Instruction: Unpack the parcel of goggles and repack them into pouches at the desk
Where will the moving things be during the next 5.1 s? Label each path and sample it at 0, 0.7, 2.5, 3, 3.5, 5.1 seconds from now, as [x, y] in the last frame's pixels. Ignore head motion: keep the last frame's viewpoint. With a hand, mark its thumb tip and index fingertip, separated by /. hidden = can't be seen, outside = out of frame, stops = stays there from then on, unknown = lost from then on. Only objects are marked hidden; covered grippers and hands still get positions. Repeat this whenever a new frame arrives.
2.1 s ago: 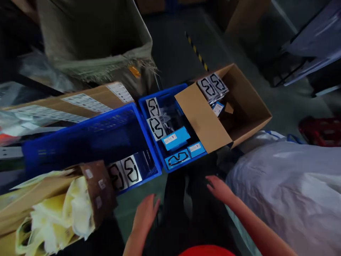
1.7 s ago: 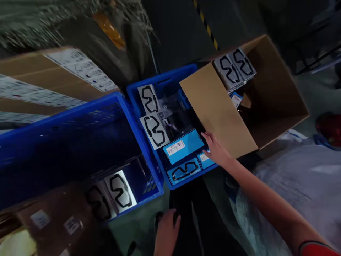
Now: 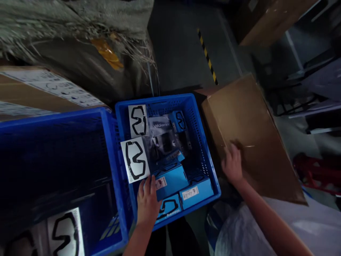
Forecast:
open cardboard box: [250, 142] [207, 136] stops
blue goggles box: [169, 181] [165, 182] [169, 172] [177, 139] [177, 129] [177, 129]
blue goggles box: hidden [163, 164] [163, 164] [163, 164] [170, 171] [179, 164]
white and clear goggles box: [135, 159] [135, 159] [135, 159] [135, 159] [135, 159] [158, 148]
left hand: [157, 195]/[154, 176] [153, 198]/[152, 183] [162, 199]/[159, 185] [173, 183]/[168, 169] [162, 182]/[161, 167] [175, 161]/[160, 155]
right hand: [225, 159]/[224, 147] [177, 128]/[178, 128] [186, 164]/[178, 156] [195, 143]/[189, 142] unknown

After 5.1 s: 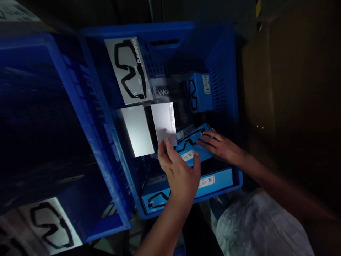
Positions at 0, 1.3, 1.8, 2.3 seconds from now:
blue goggles box: [193, 146] [202, 115] [204, 84] [205, 84]
white and clear goggles box: [164, 125] hidden [118, 128] hidden
right hand: [213, 148]/[196, 143] [210, 137]/[233, 114] [191, 119]/[197, 103] [172, 164]/[170, 144]

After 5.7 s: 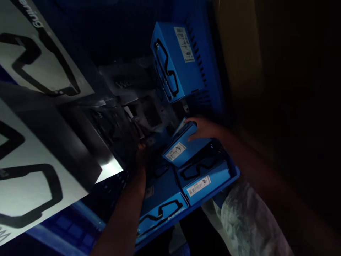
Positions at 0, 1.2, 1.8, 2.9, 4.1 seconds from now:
blue goggles box: [185, 144] [193, 132] [188, 134] [181, 131] [179, 132]
blue goggles box: [157, 142] outside [154, 202] [149, 148] [144, 149]
left hand: [148, 148]/[147, 143] outside [147, 224]/[117, 211] [144, 158]/[138, 152] [158, 228]/[151, 190]
right hand: [189, 141]/[183, 123] [193, 136]/[186, 122] [192, 134]/[186, 118] [184, 116]/[188, 100] [215, 191]/[188, 166]

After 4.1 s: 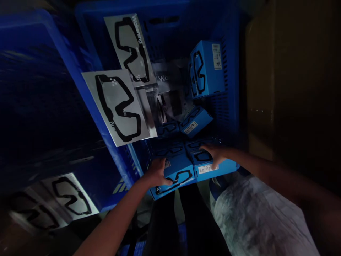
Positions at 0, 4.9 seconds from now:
blue goggles box: [172, 171] [183, 69]
left hand: [169, 182]/[168, 159] [181, 143]/[176, 144]

